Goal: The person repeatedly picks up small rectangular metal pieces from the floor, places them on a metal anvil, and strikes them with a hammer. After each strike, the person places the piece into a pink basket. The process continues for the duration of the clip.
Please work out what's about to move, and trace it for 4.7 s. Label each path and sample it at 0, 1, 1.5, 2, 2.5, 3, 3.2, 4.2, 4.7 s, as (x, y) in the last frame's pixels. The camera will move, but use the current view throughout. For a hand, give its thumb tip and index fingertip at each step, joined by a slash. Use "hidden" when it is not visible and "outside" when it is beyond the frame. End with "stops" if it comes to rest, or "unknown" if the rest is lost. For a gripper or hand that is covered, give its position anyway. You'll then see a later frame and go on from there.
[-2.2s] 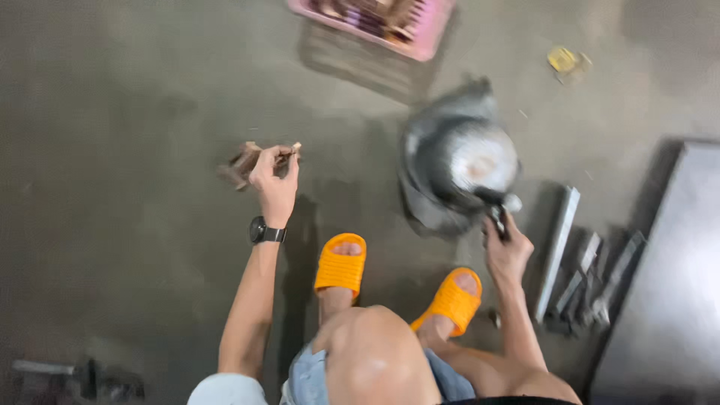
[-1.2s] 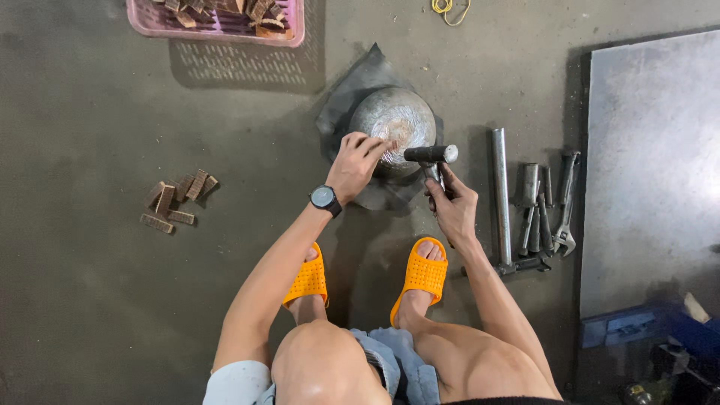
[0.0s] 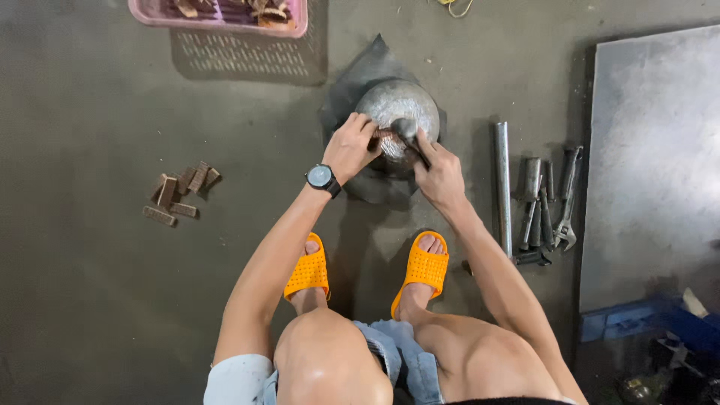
hammer with dark head: (409, 136) (413, 130) (424, 143) (417, 151) (422, 153) (421, 142) (424, 141) (440, 125) (424, 135)
small ribbed copper piece: (384, 135) (389, 133) (331, 68) hidden hidden hidden hidden hidden hidden
small ribbed copper piece: (199, 177) (199, 177) (199, 177) (219, 170) (240, 162) (391, 137) (389, 130) (395, 123) (388, 131)
left hand: (380, 134)/(373, 138) (384, 136)/(377, 134) (329, 75)/(319, 71) (167, 159)/(150, 160) (243, 174)/(233, 167) (388, 141)/(379, 134) (390, 126)/(380, 131) (383, 136)/(401, 125) (388, 133)/(380, 131)
right hand: (412, 150)/(419, 135) (414, 148)/(421, 129) (423, 163)/(430, 150) (419, 170)/(424, 154) (419, 172)/(428, 159) (421, 159)/(429, 142) (417, 159)/(420, 157) (437, 152)/(450, 131) (423, 156)/(427, 142)

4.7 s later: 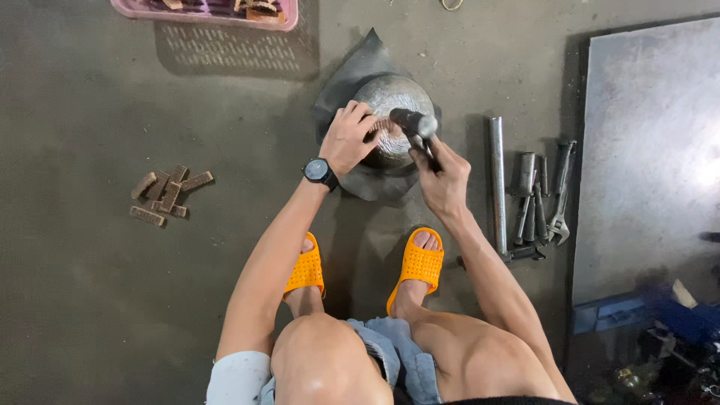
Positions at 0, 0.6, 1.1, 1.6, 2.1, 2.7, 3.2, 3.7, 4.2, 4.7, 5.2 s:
hammer with dark head: (416, 129) (412, 130) (418, 150) (418, 150) (429, 140) (417, 125) (409, 134) (424, 133) (405, 127) (413, 141) (410, 153)
small ribbed copper piece: (170, 197) (170, 197) (157, 193) (143, 188) (388, 129) (385, 129) (384, 129) (392, 124) (383, 124) (346, 81) hidden
small ribbed copper piece: (178, 177) (178, 177) (178, 177) (178, 177) (178, 177) (178, 177) (178, 177) (178, 177) (178, 177) (178, 177) (266, 155)
left hand: (380, 128)/(372, 126) (370, 124)/(363, 122) (139, 58)/(121, 68) (173, 180)/(168, 177) (386, 139)/(381, 123) (380, 130)/(372, 132) (372, 141)/(368, 128) (376, 131)/(380, 124) (380, 126)/(373, 123) (344, 92)/(336, 89) (148, 148)/(119, 151)
right hand: (415, 150)/(419, 137) (414, 149)/(425, 127) (417, 169)/(425, 149) (419, 170)/(427, 154) (430, 162)/(440, 144) (418, 149)/(424, 126) (411, 151)/(416, 132) (425, 157)/(435, 138) (413, 146)/(412, 124) (414, 163)/(422, 146) (410, 171)/(418, 155)

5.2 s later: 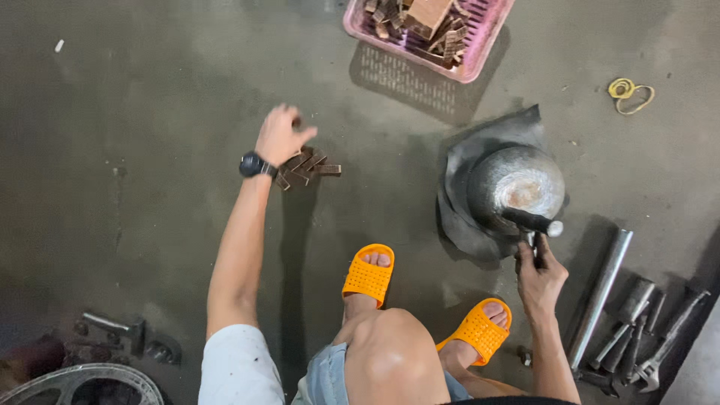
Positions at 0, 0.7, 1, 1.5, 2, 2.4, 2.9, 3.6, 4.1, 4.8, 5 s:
hammer with dark head: (532, 227) (565, 226) (559, 213) (561, 210) (545, 211) (568, 226) (566, 211) (563, 215) (544, 229) (545, 232) (557, 222)
small ribbed copper piece: (393, 173) (520, 193) (518, 196) (514, 194) (514, 193) (524, 195) (522, 185) (515, 192) hidden hidden hidden
small ribbed copper piece: (296, 155) (296, 155) (296, 155) (296, 155) (296, 155) (296, 155) (296, 155) (296, 155) (296, 155) (320, 139) (490, 187)
left hand: (321, 132)/(299, 126) (525, 202)/(526, 192) (517, 196)/(516, 188) (510, 200)/(505, 190) (507, 203)/(502, 190) (512, 198)/(525, 195) (517, 199)/(518, 183) (508, 194)/(506, 190) (498, 92)/(476, 26) (314, 143)/(317, 140) (483, 186)/(480, 182)
right hand: (526, 243)/(538, 232) (557, 242)/(572, 231) (547, 235)/(567, 221) (551, 229)/(564, 218) (538, 229)/(553, 214) (557, 245)/(574, 231) (555, 229)/(574, 215) (547, 227)/(552, 226) (537, 246)/(551, 234) (539, 247)/(552, 237) (549, 240)/(562, 227)

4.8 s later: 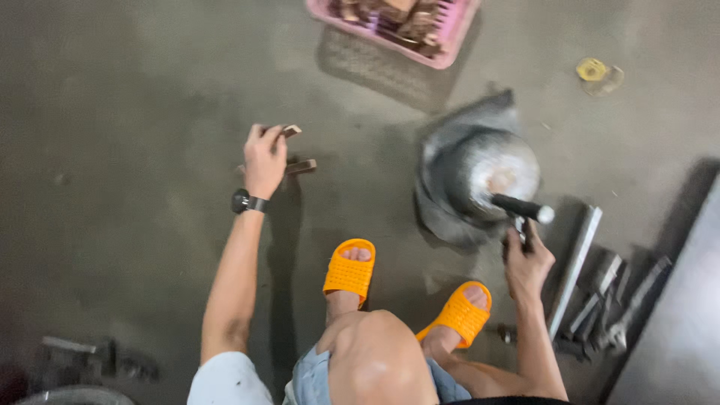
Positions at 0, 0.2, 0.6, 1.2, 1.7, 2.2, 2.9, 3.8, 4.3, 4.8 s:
hammer with dark head: (521, 215) (533, 206) (531, 200) (536, 204) (524, 196) (533, 204) (528, 201) (515, 219) (537, 214) (541, 210)
small ribbed copper piece: (287, 133) (467, 174) (494, 180) (499, 180) (489, 183) (494, 180) (491, 179) hidden hidden hidden
small ribbed copper piece: (281, 159) (281, 159) (281, 159) (281, 159) (281, 159) (281, 159) (281, 159) (268, 156) (482, 175) (501, 182)
left hand: (281, 137)/(284, 134) (460, 174)/(457, 170) (488, 185)/(491, 175) (498, 182)/(487, 182) (484, 188)/(480, 182) (481, 185)/(487, 174) (483, 183)/(486, 176) (270, 162)/(258, 151) (480, 176)/(477, 171) (496, 183)/(498, 181)
right hand: (516, 231)/(528, 220) (525, 224)/(537, 211) (523, 221)/(539, 207) (528, 217)/(531, 213) (522, 214)/(534, 198) (524, 223)/(540, 209) (524, 217)/(528, 212) (508, 235)/(510, 236) (529, 231)/(541, 219) (530, 227)/(537, 221)

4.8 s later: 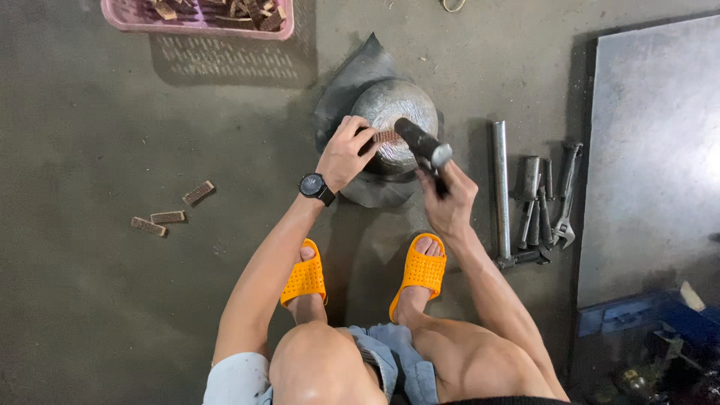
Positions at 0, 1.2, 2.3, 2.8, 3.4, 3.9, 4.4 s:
hammer with dark head: (424, 150) (437, 137) (414, 144) (415, 161) (421, 159) (423, 146) (414, 146)
small ribbed copper piece: (199, 192) (199, 192) (199, 192) (246, 172) (312, 145) (384, 135) (381, 133)
left hand: (377, 139)/(379, 136) (379, 146)/(400, 135) (382, 136)/(375, 133) (249, 45)/outside (310, 155)/(305, 143) (380, 140)/(376, 134) (381, 138)/(375, 135)
right hand: (421, 170)/(425, 161) (435, 159)/(443, 140) (411, 158)/(416, 164) (414, 181)/(421, 167) (423, 178)/(430, 161) (418, 168)/(424, 160) (412, 162)/(415, 159)

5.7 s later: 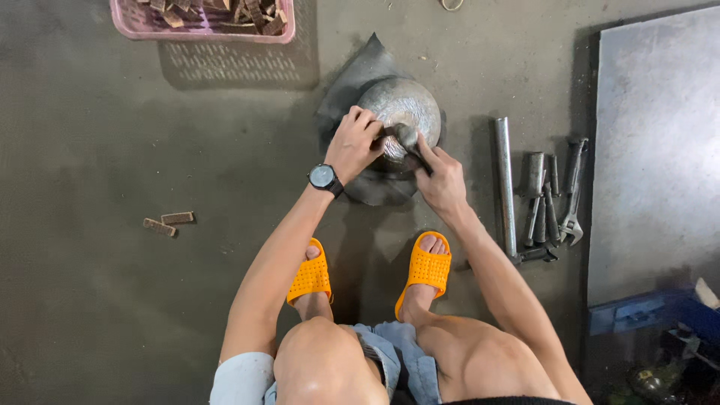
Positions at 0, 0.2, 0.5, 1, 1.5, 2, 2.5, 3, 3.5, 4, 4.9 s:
hammer with dark head: (408, 142) (418, 135) (412, 142) (422, 158) (419, 158) (444, 150) (410, 144) (425, 133) (441, 139) (427, 141) (421, 155)
small ribbed copper piece: (386, 133) (387, 130) (371, 121) hidden hidden hidden hidden hidden hidden hidden hidden
small ribbed copper piece: (160, 227) (160, 227) (160, 227) (163, 202) (167, 170) (396, 135) (389, 134) (388, 133) (397, 130) (390, 131) hidden
left hand: (383, 133)/(377, 134) (379, 135)/(374, 132) (373, 128)/(361, 122) (125, 150)/(107, 155) (172, 168)/(164, 166) (395, 146)/(393, 123) (388, 144)/(380, 136) (380, 139)/(375, 135) (390, 143)/(400, 138) (386, 138)/(380, 130) (268, 25)/outside
right hand: (411, 158)/(418, 141) (415, 155)/(424, 138) (412, 161)/(419, 147) (421, 176)/(430, 161) (418, 178)/(428, 162) (442, 171)/(452, 152) (409, 159)/(416, 143) (422, 155)/(427, 147) (440, 163)/(450, 140) (421, 160)/(424, 153) (420, 173)/(428, 154)

